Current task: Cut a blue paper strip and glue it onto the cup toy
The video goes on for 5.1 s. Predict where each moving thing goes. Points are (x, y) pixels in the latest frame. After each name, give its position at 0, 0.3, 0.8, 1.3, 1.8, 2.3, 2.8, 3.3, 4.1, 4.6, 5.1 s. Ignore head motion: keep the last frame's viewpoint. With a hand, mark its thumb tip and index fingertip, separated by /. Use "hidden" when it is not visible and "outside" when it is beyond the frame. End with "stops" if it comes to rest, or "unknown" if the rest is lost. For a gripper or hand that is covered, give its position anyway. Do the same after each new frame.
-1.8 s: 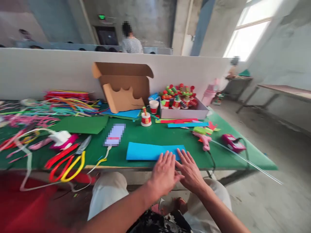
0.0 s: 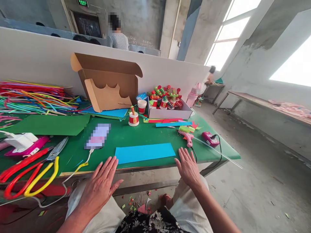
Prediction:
red utility knife: (26, 162) (26, 162) (26, 162) (26, 162) (34, 154) (3, 162) (89, 162) (92, 159) (97, 165) (96, 168) (100, 167)
left hand: (122, 181)/(120, 159) (123, 177)/(120, 158) (121, 174)/(119, 158) (46, 167)/(58, 159) (28, 158)/(39, 153) outside/(5, 160) (81, 167)/(89, 158) (82, 164)/(93, 155) (90, 169)/(99, 161) (90, 171)/(99, 163) (92, 171)/(102, 163)
right hand: (173, 159)/(176, 148) (137, 174)/(138, 155) (161, 164)/(158, 153) (135, 171)/(134, 153) (126, 167)/(124, 156) (132, 145)/(133, 136) (131, 146)/(132, 137) (128, 149)/(132, 137) unknown

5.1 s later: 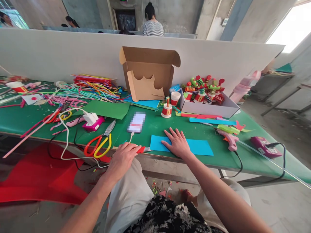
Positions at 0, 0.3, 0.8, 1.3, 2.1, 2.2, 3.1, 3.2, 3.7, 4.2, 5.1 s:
red utility knife: (139, 150) (140, 150) (144, 151) (146, 152) (149, 153) (151, 153) (157, 155) (159, 154) (163, 154) (166, 155) (171, 156)
left hand: (134, 152)/(141, 147) (136, 152)/(142, 148) (139, 153)/(145, 148) (141, 154)/(147, 149) (144, 154)/(149, 151) (145, 155)/(151, 151) (152, 156)/(157, 151) (153, 155)/(158, 151) (157, 156)/(162, 151) (160, 156)/(165, 152) (166, 158)/(169, 153)

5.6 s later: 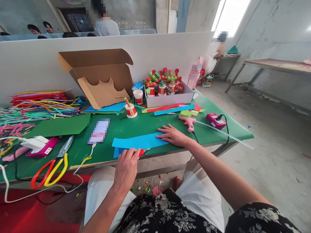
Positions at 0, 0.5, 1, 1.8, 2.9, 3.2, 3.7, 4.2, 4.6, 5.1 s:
red utility knife: (140, 153) (144, 153) (149, 151) (152, 154) (105, 149) (76, 158) (77, 159) (80, 157) stops
blue paper strip: (143, 141) (143, 142) (143, 143) (143, 143) (132, 145) (134, 144) stops
left hand: (135, 157)/(140, 150) (140, 155)/(144, 149) (144, 154)/(148, 149) (148, 157)/(153, 151) (101, 156)/(105, 146) (67, 165)/(76, 156) (69, 165)/(81, 155) (71, 164)/(82, 154) (74, 161)/(85, 153) (74, 161)/(85, 152)

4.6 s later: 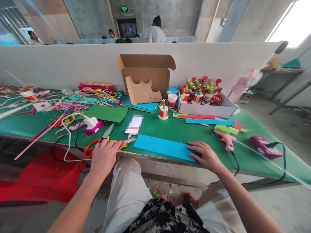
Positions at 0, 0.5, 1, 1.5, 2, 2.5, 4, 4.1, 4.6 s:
red utility knife: (121, 144) (121, 144) (121, 144) (133, 152) (169, 160) (178, 162) (102, 134) (94, 134) (93, 137)
left hand: (116, 146)/(122, 142) (116, 147)/(124, 141) (117, 146)/(124, 140) (127, 154)/(134, 149) (162, 163)/(166, 158) (170, 166)/(174, 161) (102, 134)/(103, 130) (92, 134)/(93, 131) (139, 145)/(143, 142)

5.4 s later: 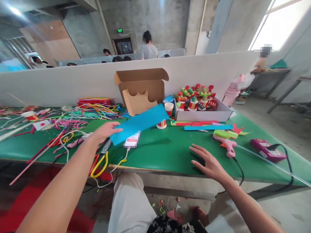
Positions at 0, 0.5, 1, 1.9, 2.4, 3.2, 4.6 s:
blue paper strip: (140, 124) (112, 120) (113, 124) (113, 124) (173, 149) (155, 159) (167, 188)
left hand: (126, 129)/(123, 130) (108, 118)/(106, 118) unknown
right hand: (192, 161)/(188, 148) (192, 160)/(188, 151) (192, 159)/(188, 154) (191, 159)/(188, 154) (195, 176)/(186, 159) (191, 189)/(183, 185) (176, 182)/(176, 187)

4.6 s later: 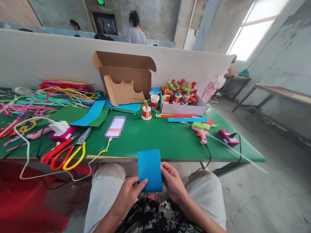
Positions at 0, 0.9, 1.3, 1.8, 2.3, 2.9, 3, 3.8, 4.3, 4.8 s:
blue paper strip: (150, 171) (156, 177) (157, 179) (157, 180) (163, 163) (162, 129) stops
left hand: (149, 178)/(151, 186) (153, 183)/(152, 189) (154, 182)/(153, 189) (154, 182)/(154, 190) (146, 168)/(145, 175) (158, 113)/(155, 120) (159, 115)/(156, 120) stops
right hand: (158, 165)/(158, 170) (163, 162)/(162, 166) (164, 162)/(163, 168) (163, 162)/(163, 169) (166, 148)/(171, 155) (164, 119)/(168, 124) (164, 118)/(168, 123) (166, 116)/(169, 124) stops

